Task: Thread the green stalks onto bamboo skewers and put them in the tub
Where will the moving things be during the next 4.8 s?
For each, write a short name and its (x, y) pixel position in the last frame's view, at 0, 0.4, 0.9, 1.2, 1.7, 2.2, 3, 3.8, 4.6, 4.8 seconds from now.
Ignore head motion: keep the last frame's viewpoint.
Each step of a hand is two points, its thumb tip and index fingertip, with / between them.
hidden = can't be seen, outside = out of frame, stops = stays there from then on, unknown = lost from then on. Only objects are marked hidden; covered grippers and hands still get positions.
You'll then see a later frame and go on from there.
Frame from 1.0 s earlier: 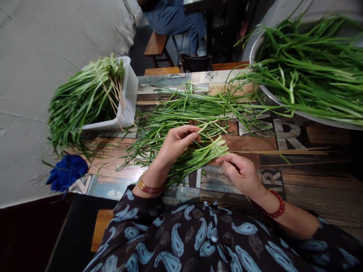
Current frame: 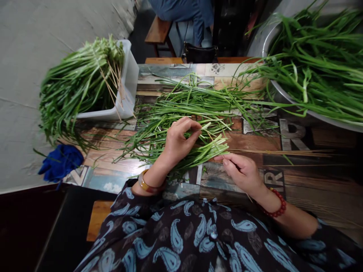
green stalk: (201, 128) (205, 134) (199, 126) (192, 124) (196, 126) (212, 128) (208, 137) (208, 132) (203, 129) (198, 125)
left hand: (201, 131)/(201, 132) (206, 135)/(207, 134) (200, 129)/(201, 123) (190, 127)/(192, 126) (195, 128)/(196, 131) (215, 137)/(217, 139) (209, 144)/(207, 147) (209, 134)/(206, 140) (204, 131)/(202, 133) (199, 128)/(195, 130)
right hand: (224, 161)/(214, 161) (224, 159)/(216, 159) (223, 158)/(216, 158) (224, 157)/(220, 158) (243, 140)/(235, 141) (215, 127)/(214, 132) (210, 135)/(204, 127) (211, 130)/(215, 136) (214, 131)/(215, 137) (228, 123)/(230, 131)

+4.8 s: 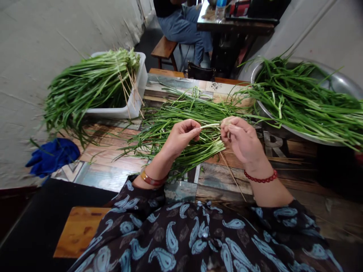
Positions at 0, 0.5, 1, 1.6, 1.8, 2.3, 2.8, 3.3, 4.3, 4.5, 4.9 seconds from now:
bamboo skewer threaded with green stalks: (204, 151) (204, 151) (204, 151) (211, 150) (211, 148) (214, 149) stops
green stalk: (204, 127) (171, 97) (151, 69) (209, 128) (214, 133) (216, 134) (215, 136) (213, 133) stops
left hand: (205, 129)/(200, 132) (168, 101)/(168, 100) (158, 98)/(157, 97) (211, 132)/(211, 133) (216, 134)/(212, 142) (218, 136)/(215, 140) (217, 134)/(216, 140) (213, 133)/(212, 135) (212, 134)/(213, 135) (212, 135)/(214, 136) (211, 135)/(210, 137)
right hand: (228, 126)/(228, 133) (257, 156)/(252, 152) (241, 162)/(236, 159) (225, 158)/(223, 158) (223, 156)/(219, 158) (224, 157)/(222, 161) stops

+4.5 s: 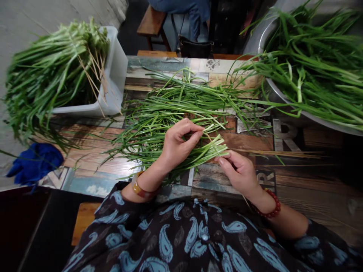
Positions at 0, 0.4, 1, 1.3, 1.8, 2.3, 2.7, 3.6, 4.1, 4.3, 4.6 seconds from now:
bamboo skewer threaded with green stalks: (206, 153) (207, 152) (208, 151) (207, 154) (201, 162) (200, 161) (203, 157) (206, 155) stops
green stalk: (204, 131) (203, 132) (209, 141) hidden hidden hidden hidden hidden hidden hidden hidden
green stalk: hidden hidden hidden hidden (190, 123) (191, 128) (200, 131) (197, 129) (195, 125) (193, 123) (199, 128)
left hand: (203, 132)/(205, 134) (202, 132)/(201, 136) (210, 140)/(211, 140) (213, 146)/(212, 155) (189, 124)/(191, 127) (189, 127)/(190, 130) (199, 133)/(201, 133) (200, 131)/(201, 131) (197, 127)/(196, 130) (195, 125)/(193, 125) (200, 130)/(200, 130)
right hand: (219, 160)/(215, 163) (220, 160)/(215, 162) (220, 159)/(216, 161) (219, 161)/(215, 163) (216, 167)/(213, 172) (216, 166)/(213, 171) (217, 164)/(214, 168) (220, 161)/(216, 164) stops

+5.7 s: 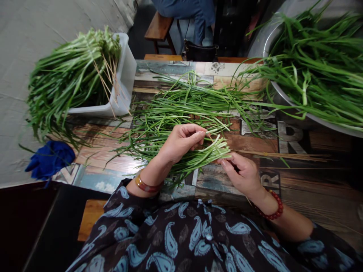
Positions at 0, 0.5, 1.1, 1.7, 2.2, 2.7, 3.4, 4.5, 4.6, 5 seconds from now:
green stalk: (206, 133) (207, 134) (209, 140) (206, 135) (206, 134) (206, 134) (209, 140) hidden hidden hidden
green stalk: hidden hidden hidden hidden hidden hidden hidden (181, 117) (181, 116) (202, 126)
left hand: (209, 134)/(208, 136) (210, 135)/(208, 138) (211, 142)/(209, 148) (210, 137)/(206, 141) (208, 136)/(206, 138) (208, 136)/(205, 140) (211, 143)/(213, 144) (180, 117)/(180, 118) (180, 117)/(180, 119) (202, 127)/(200, 130)

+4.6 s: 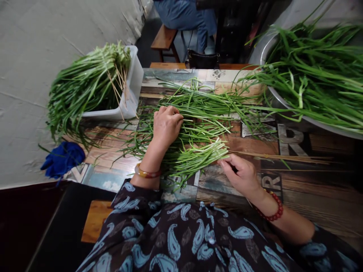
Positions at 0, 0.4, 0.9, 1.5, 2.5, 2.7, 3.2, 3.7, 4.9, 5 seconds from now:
bamboo skewer threaded with green stalks: (208, 155) (209, 155) (210, 154) (211, 154) (210, 154) (210, 154) (210, 155) (209, 157) (204, 162) (207, 159)
green stalk: (184, 119) (204, 128) (208, 134) (208, 135) (207, 135) (208, 136) (212, 142) hidden hidden hidden
green stalk: hidden hidden hidden hidden hidden hidden hidden hidden (212, 134) (205, 124)
left hand: (183, 120)/(183, 122) (204, 129)/(202, 132) (211, 136)/(210, 138) (210, 136)/(207, 139) (207, 137)/(208, 139) (208, 138)/(207, 140) (212, 144)/(213, 146) (217, 144)/(211, 155) (211, 132)/(209, 136) (207, 127)/(205, 128)
right hand: (222, 162)/(219, 166) (223, 162)/(219, 166) (224, 161)/(220, 165) (224, 161)/(220, 164) (223, 161)/(220, 165) (222, 161)/(220, 165) (222, 161)/(219, 165) (222, 163)/(218, 166) (220, 168)/(218, 175) (222, 165)/(219, 171)

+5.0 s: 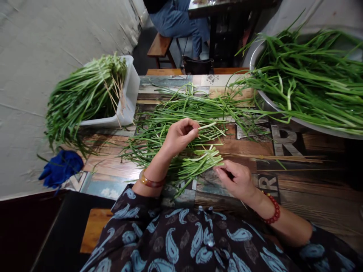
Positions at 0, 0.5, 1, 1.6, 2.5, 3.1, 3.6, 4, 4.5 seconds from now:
bamboo skewer threaded with green stalks: (204, 162) (208, 156) (208, 156) (208, 156) (208, 156) (208, 156) (208, 155) (207, 156) (202, 162)
green stalk: (200, 128) (204, 137) (205, 137) (205, 137) (205, 137) (206, 139) (207, 142) hidden hidden
left hand: (202, 131)/(201, 133) (206, 138)/(207, 138) (206, 139)/(204, 142) (205, 138)/(204, 141) (206, 139)/(205, 141) (207, 140)/(204, 144) (209, 144)/(208, 146) (212, 152)/(213, 147) (202, 147)/(203, 147)
right hand: (218, 169)/(216, 174) (221, 164)/(218, 167) (220, 163)/(217, 167) (220, 163)/(218, 167) (221, 164)/(217, 168) (221, 164)/(218, 168) (220, 163)/(218, 168) (219, 164)/(216, 167) (215, 172)/(215, 178)

